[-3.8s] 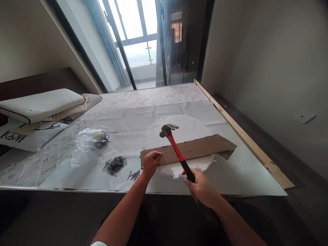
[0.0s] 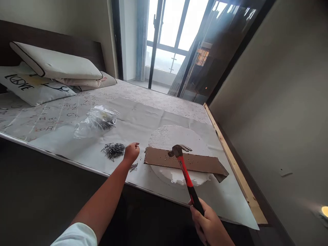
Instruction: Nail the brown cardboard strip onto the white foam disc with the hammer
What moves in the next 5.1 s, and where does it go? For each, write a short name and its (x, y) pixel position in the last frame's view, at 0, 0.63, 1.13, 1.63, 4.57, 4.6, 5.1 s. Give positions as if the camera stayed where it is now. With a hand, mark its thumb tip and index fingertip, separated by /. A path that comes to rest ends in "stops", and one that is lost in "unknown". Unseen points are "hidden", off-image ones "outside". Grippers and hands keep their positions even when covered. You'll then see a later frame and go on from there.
claw hammer with red and black handle: (188, 178) (188, 175) (197, 174) (195, 174) (180, 180) (180, 180) (192, 175)
small dark nail: hidden hidden (129, 149) (171, 157) hidden hidden hidden
left hand: (137, 149)/(139, 146) (129, 168)/(128, 167) (129, 150)/(129, 150) (172, 156)/(172, 156) (149, 150)/(150, 144) (149, 150)/(150, 144) (130, 158)/(132, 158)
right hand: (190, 204)/(189, 209) (191, 199)/(189, 200) (198, 197)/(196, 198) (198, 198)/(194, 198) (183, 204)/(185, 209) (183, 204)/(185, 210) (191, 195)/(189, 198)

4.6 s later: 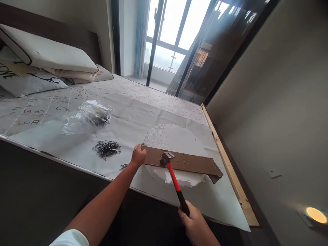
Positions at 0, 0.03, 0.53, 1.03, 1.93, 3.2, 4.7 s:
claw hammer with red and black handle: (175, 182) (175, 182) (188, 177) (193, 180) (195, 176) hidden (184, 180)
left hand: (144, 150)/(145, 143) (144, 150)/(145, 143) (123, 157)/(125, 157) (127, 165)/(126, 167) (171, 155)/(171, 156) (168, 159)/(170, 161) (167, 159)/(169, 161)
right hand: (178, 208)/(179, 214) (178, 209)/(179, 214) (186, 200)/(184, 202) (193, 203)/(190, 204) (194, 199)/(192, 200) unknown

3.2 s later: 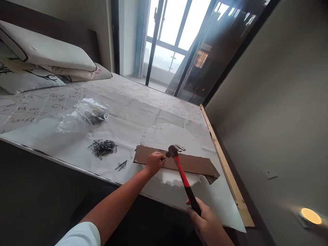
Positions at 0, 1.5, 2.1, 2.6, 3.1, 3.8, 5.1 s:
claw hammer with red and black handle: hidden (179, 181) (176, 184) (183, 182) (186, 183) (192, 181) (192, 184)
small dark nail: hidden hidden hidden hidden hidden (139, 149) (170, 158)
left hand: (164, 159)/(166, 161) (163, 159)/(165, 162) (147, 141)/(150, 140) (120, 147)/(124, 147) (123, 165)/(122, 167) (140, 150)/(139, 149) (171, 157)/(171, 159)

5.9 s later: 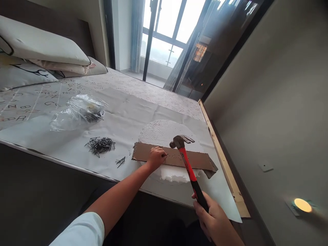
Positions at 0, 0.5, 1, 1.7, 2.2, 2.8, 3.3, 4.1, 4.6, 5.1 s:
claw hammer with red and black handle: (191, 173) (182, 178) (181, 179) (179, 180) (179, 184) (180, 182) (197, 173) (192, 175) hidden hidden
small dark nail: hidden hidden hidden hidden hidden (116, 149) (170, 155) stops
left hand: (166, 156)/(166, 158) (165, 156)/(165, 159) (164, 158)/(166, 160) (140, 138)/(144, 136) (114, 165)/(118, 164) (117, 152)/(118, 153) (169, 156)/(170, 156) (170, 155)/(171, 156) (170, 156)/(170, 157) (168, 156)/(169, 159)

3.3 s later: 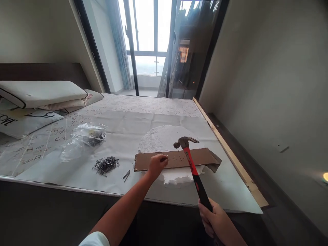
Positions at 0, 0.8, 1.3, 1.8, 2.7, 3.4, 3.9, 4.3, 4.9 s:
claw hammer with red and black handle: (194, 171) (190, 173) hidden hidden (186, 176) (185, 181) (184, 185) (185, 181) (194, 177)
small dark nail: hidden hidden hidden hidden hidden hidden hidden (130, 170) (156, 154)
left hand: (166, 160)/(168, 160) (169, 158)/(171, 160) (170, 159)/(170, 161) (169, 160)/(169, 163) (157, 154)/(161, 150) (122, 166)/(126, 164) (125, 175)/(126, 177) (127, 171)/(126, 173) (156, 153)/(154, 154)

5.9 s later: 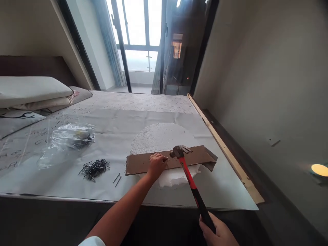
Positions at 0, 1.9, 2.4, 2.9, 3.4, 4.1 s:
claw hammer with red and black handle: (191, 182) (188, 177) (184, 184) (181, 191) (183, 186) (199, 177)
small dark nail: (117, 178) (117, 178) (117, 179) (117, 180) (105, 171) (167, 156)
left hand: (166, 160)/(168, 161) (159, 159)/(164, 156) (122, 154)/(127, 149) (114, 184)/(116, 186) (107, 173)/(108, 174) (167, 158)/(169, 157)

